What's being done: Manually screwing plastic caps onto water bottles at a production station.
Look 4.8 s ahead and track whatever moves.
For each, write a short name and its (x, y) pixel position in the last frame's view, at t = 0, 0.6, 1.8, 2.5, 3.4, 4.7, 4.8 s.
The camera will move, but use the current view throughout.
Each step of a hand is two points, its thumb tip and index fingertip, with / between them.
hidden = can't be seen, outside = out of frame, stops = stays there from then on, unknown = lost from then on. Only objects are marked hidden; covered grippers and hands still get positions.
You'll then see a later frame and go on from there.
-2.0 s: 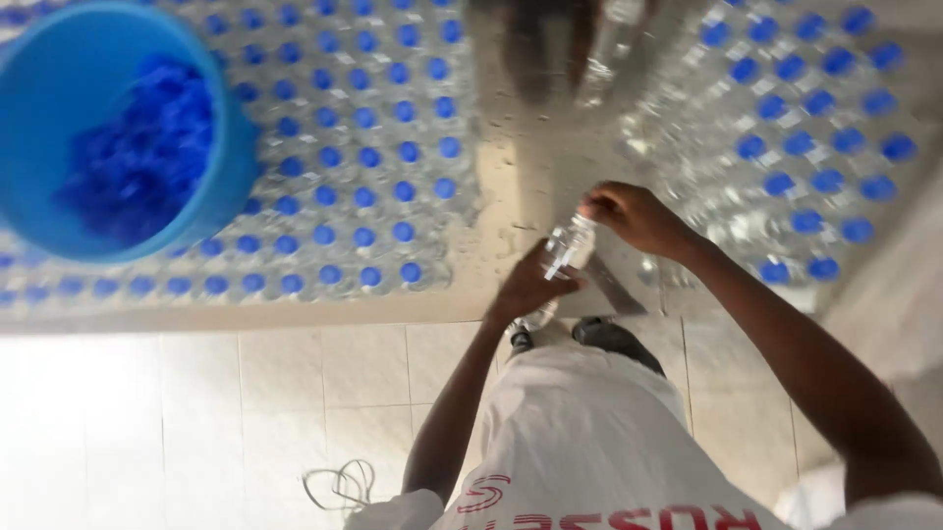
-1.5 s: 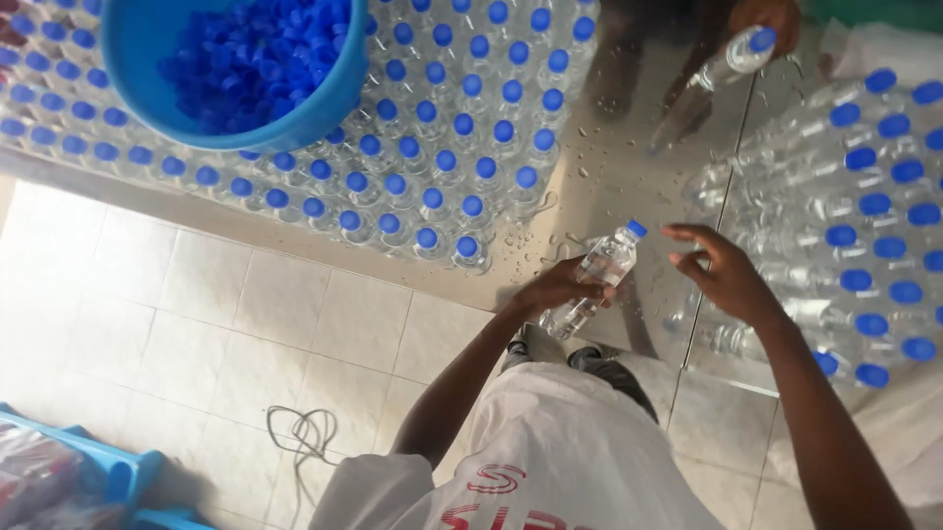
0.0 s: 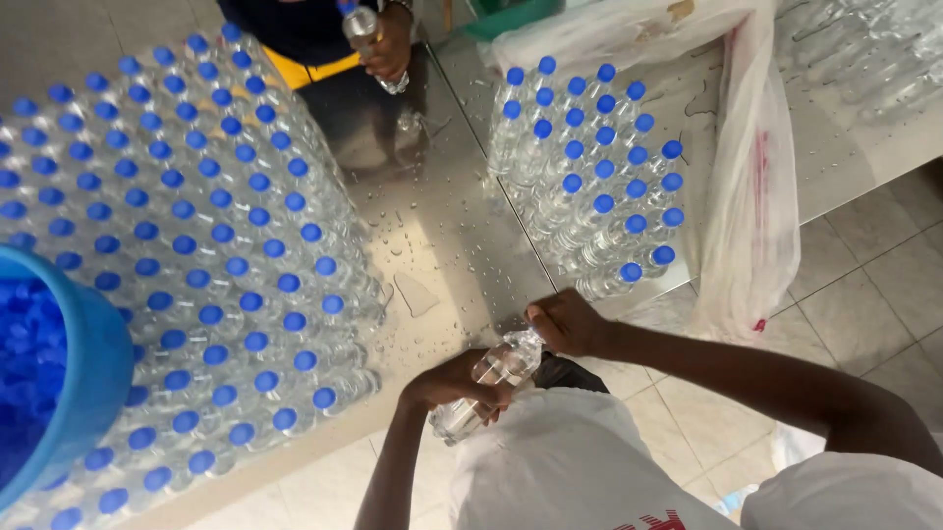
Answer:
clear water bottle with blue cap: (492, 383) (490, 335) (420, 334) stops
left hand: (502, 402)/(521, 366) (500, 359)/(471, 317) (439, 334)/(413, 319) stops
right hand: (533, 315)/(551, 335) (496, 319)/(495, 313) (400, 332)/(405, 328) stops

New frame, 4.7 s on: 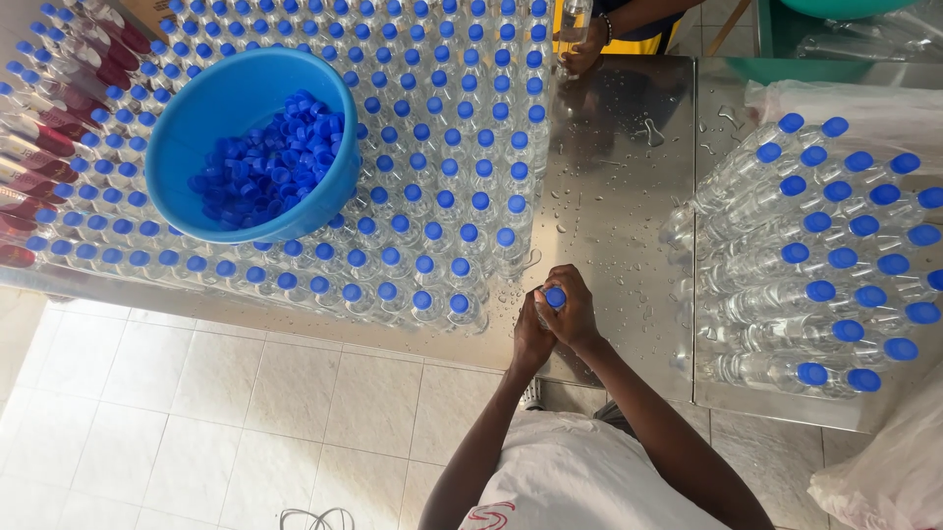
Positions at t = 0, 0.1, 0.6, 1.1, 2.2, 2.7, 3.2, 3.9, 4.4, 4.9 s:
clear water bottle with blue cap: (550, 305) (550, 305) (548, 302) (549, 300) (542, 305) (508, 297) (493, 289) stops
clear water bottle with blue cap: (748, 266) (748, 266) (748, 266) (748, 266) (748, 266) (748, 266) (748, 266) (720, 282) (617, 340) (613, 360)
left hand: (561, 316)/(547, 291) (560, 315)/(546, 291) (562, 313)/(547, 291) (561, 312)/(546, 287) (557, 317)/(528, 288) (502, 307)/(518, 305) (503, 305)/(510, 287) (600, 329)/(611, 313) (607, 387)/(616, 326) (592, 404)/(611, 345)
right hand: (538, 291)/(546, 287) (538, 291)/(545, 287) (537, 290)/(545, 284) (536, 289)/(545, 282) (534, 288)/(543, 282) (489, 282)/(500, 265) (497, 298)/(504, 272) (738, 272)/(761, 256) (649, 331)/(639, 296) (683, 330)/(676, 329)

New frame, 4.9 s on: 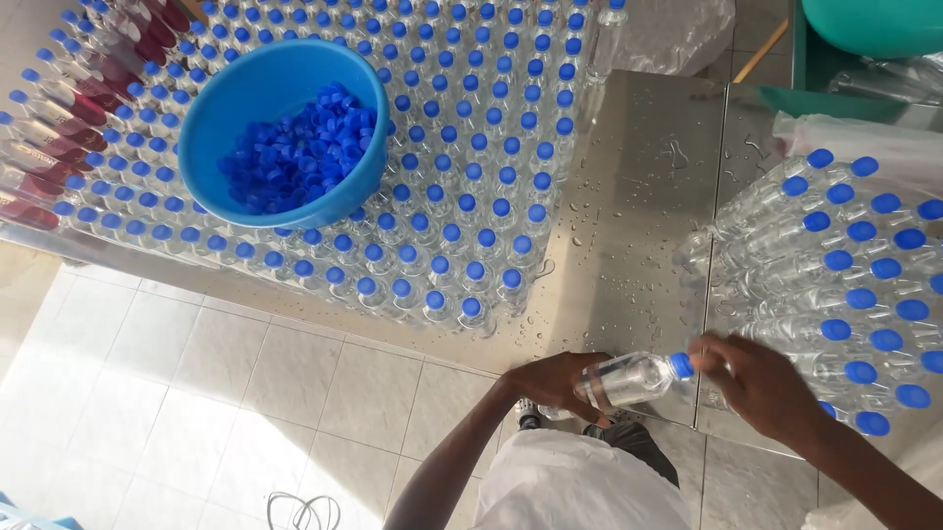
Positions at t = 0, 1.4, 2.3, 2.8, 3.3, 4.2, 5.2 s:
clear water bottle with blue cap: (626, 381) (579, 358) (516, 326) stops
clear water bottle with blue cap: (753, 211) hidden hidden (728, 239) (752, 358) (674, 343) (710, 367)
left hand: (603, 424)/(625, 365) (581, 386)/(563, 331) (510, 354)/(510, 347) (582, 362)/(570, 343) (746, 384)/(724, 344) (680, 374)/(680, 329) (669, 392)/(722, 395)
right hand: (702, 359)/(692, 356) (595, 344)/(600, 332) (788, 238)/(808, 223) (738, 216)/(757, 198) (745, 304)/(721, 280) (707, 296)/(708, 310) (766, 360)/(755, 340)

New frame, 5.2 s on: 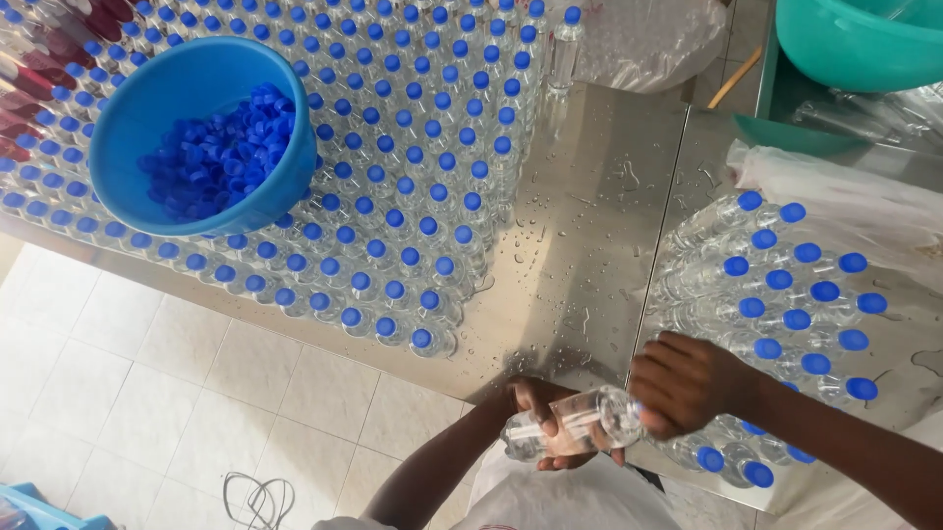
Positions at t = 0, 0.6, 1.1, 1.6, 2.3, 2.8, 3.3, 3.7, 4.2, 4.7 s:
clear water bottle with blue cap: (575, 424) (590, 317) (572, 101) (566, 88) (557, 72) stops
clear water bottle with blue cap: (709, 225) (709, 225) hidden hidden hidden (713, 219) (616, 273) (555, 348) (575, 381) (559, 396)
left hand: (551, 438)/(607, 442) (587, 359)/(576, 300) (532, 371)/(513, 332) (498, 416)/(489, 388) (497, 393)/(493, 370) (550, 353)/(555, 331) (592, 354)/(573, 285) (558, 389)/(576, 335) (565, 421)/(602, 361) (540, 432)/(586, 387)
right hand: (641, 416)/(644, 389) (614, 298)/(615, 307) (570, 95)/(583, 91) unknown

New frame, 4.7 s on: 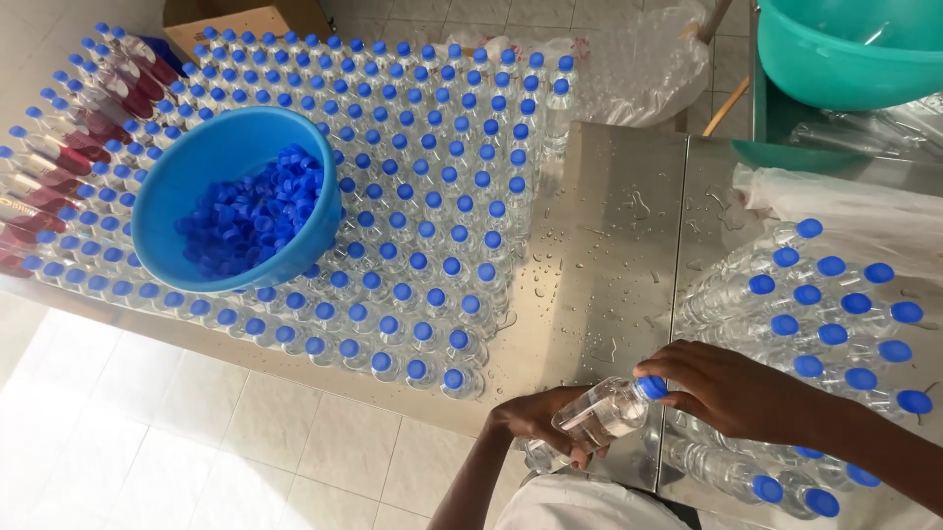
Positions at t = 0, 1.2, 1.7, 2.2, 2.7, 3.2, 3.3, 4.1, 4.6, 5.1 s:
clear water bottle with blue cap: (597, 418) (613, 343) (565, 167) (559, 145) stops
clear water bottle with blue cap: (718, 302) (718, 302) (718, 302) (718, 302) (703, 318) (593, 383) (575, 384) (594, 414) (601, 409) (593, 447)
left hand: (579, 458)/(620, 410) (605, 388)/(594, 324) (565, 378)/(536, 332) (551, 422)/(534, 382) (614, 407)/(607, 364) (614, 404)/(593, 366) (598, 396)/(574, 368) (608, 449)/(619, 402) (611, 446)/(616, 382) (571, 474)/(619, 463)
right hand: (667, 407)/(640, 378) (627, 310)/(657, 341) (558, 154)/(571, 147) (600, 157)/(630, 150) (726, 320)/(732, 302) (638, 320)/(633, 311) (632, 332)/(625, 317) (630, 361)/(634, 358) (667, 393)/(640, 368) (649, 439)/(643, 395)

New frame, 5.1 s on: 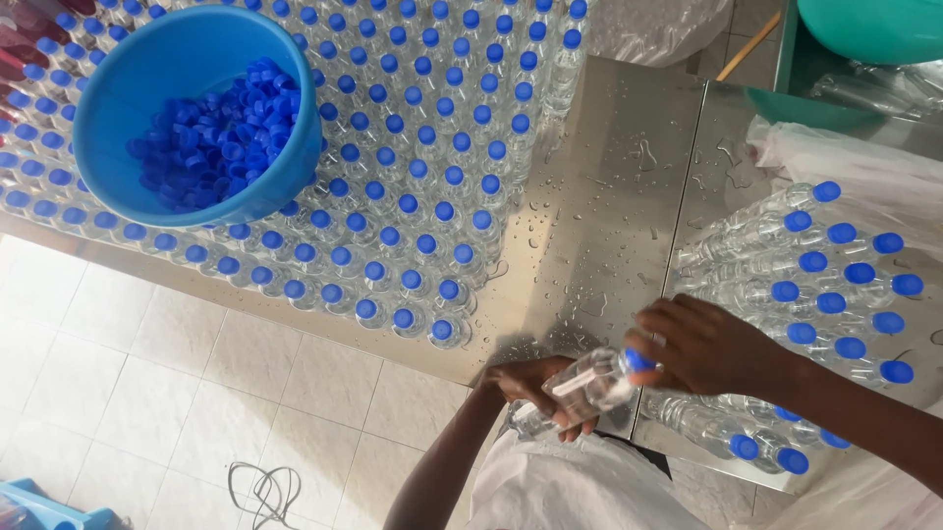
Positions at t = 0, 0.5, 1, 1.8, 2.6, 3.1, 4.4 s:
clear water bottle with blue cap: (579, 392) (594, 345) (570, 162) (556, 102) stops
clear water bottle with blue cap: (748, 243) (748, 243) (748, 243) (751, 235) (580, 329) (599, 347) (604, 291)
left hand: (556, 417)/(603, 407) (572, 378)/(587, 321) (581, 312)/(551, 256) (579, 331)/(565, 289) (590, 373)/(590, 298) (594, 395)/(601, 309) (577, 327)/(588, 266)
right hand: (636, 386)/(634, 343) (638, 340)/(658, 339) (563, 140)/(576, 125) (778, 218)/(807, 211) (632, 307)/(610, 280) (668, 333)/(659, 292) (621, 256)/(624, 270)

